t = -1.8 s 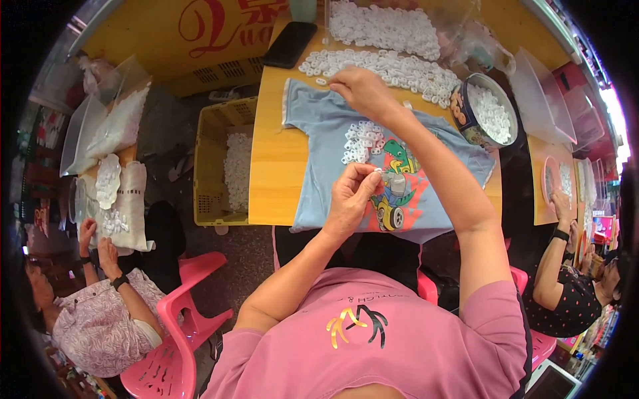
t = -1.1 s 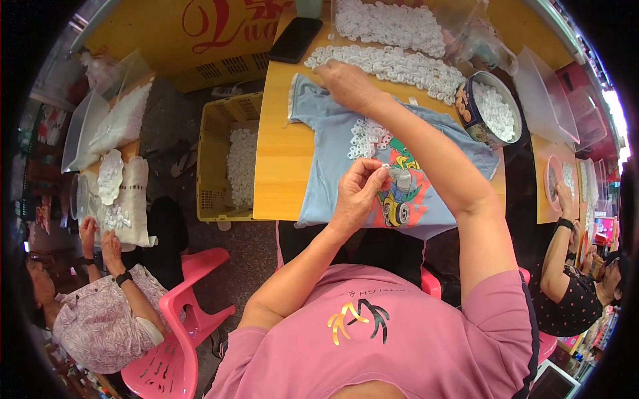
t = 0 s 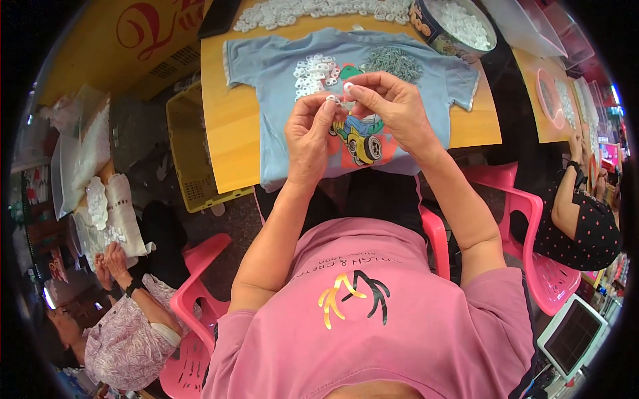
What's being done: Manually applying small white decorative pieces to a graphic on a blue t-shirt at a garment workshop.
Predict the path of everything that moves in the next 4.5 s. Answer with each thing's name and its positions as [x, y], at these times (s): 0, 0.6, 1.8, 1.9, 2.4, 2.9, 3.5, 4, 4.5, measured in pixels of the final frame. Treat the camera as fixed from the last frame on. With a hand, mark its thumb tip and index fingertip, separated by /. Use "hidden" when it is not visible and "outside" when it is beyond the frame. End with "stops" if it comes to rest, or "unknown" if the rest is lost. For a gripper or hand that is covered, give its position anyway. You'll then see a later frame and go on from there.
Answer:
white plastic housing with hole: [348, 88] [337, 86] [339, 87] [339, 88] [340, 89] [337, 91] [330, 92] [342, 98] [315, 130]
left hand: [329, 103]/[332, 97] [330, 100]/[332, 100] [331, 101]/[332, 101] [332, 101]/[333, 101] [332, 101]/[333, 101] [332, 101]/[333, 101] [329, 100]/[331, 102] [339, 105]/[345, 86] [320, 138]/[338, 118]
right hand: [355, 91]/[349, 85] [345, 92]/[342, 80] [347, 93]/[343, 81] [347, 94]/[342, 81] [347, 96]/[342, 80] [344, 100]/[339, 82] [340, 97]/[335, 86] [356, 98]/[351, 68] [333, 128]/[328, 84]

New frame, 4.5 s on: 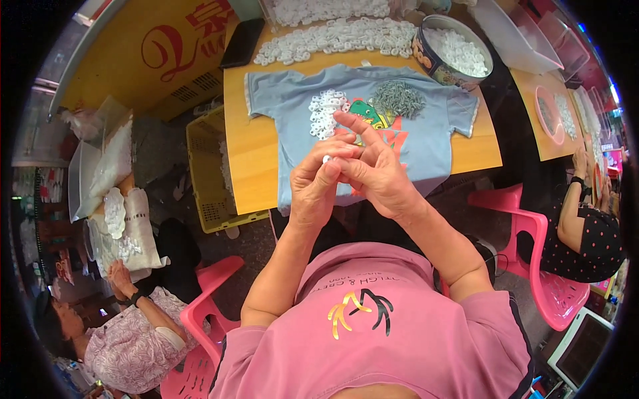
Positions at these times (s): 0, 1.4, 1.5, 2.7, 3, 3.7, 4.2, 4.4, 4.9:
small white plastic insert: hidden hidden hidden [352, 145] [350, 148] [345, 148] [339, 141] stops
small grey metal wire clip: hidden hidden hidden hidden hidden hidden [410, 114] [367, 133] [345, 139]
left hand: [332, 166]/[348, 149] [340, 146]/[346, 136] [340, 146]/[346, 135] [346, 154]/[346, 143] [346, 154]/[347, 145] [345, 151]/[344, 145] [341, 145]/[341, 139] stops
right hand: [343, 158]/[339, 118] [344, 114]/[347, 108] [344, 115]/[347, 108] [367, 155]/[366, 151] [429, 116]/[430, 111] [427, 117]/[431, 115] [415, 123]/[411, 116] [376, 136]/[369, 127] [352, 135]/[348, 136]

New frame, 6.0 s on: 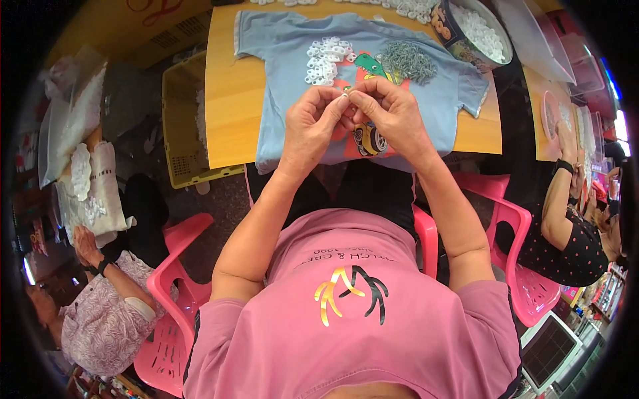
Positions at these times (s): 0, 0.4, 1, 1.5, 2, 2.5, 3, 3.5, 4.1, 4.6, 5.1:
white plastic housing with hole: hidden hidden hidden hidden hidden [343, 16] [365, 77] [356, 84] [353, 86] [345, 84] [344, 83]
left hand: [344, 98]/[344, 98] [342, 97]/[342, 97] [340, 103]/[342, 105] [337, 98]/[340, 98] [343, 100]/[345, 100] [339, 98]/[342, 98] [336, 93]/[338, 93] [341, 94]/[343, 95] [344, 95]/[345, 95] [339, 89]/[342, 92] [334, 88]/[339, 86]
right hand: [355, 95]/[351, 92] [360, 94]/[365, 87] [357, 108]/[353, 100] [353, 67]/[352, 60] [317, 2]/outside [348, 10]/[340, 13] [372, 79]/[362, 70] [365, 86]/[355, 74] [364, 89]/[355, 75] [355, 89]/[348, 77] [353, 85]/[343, 69]

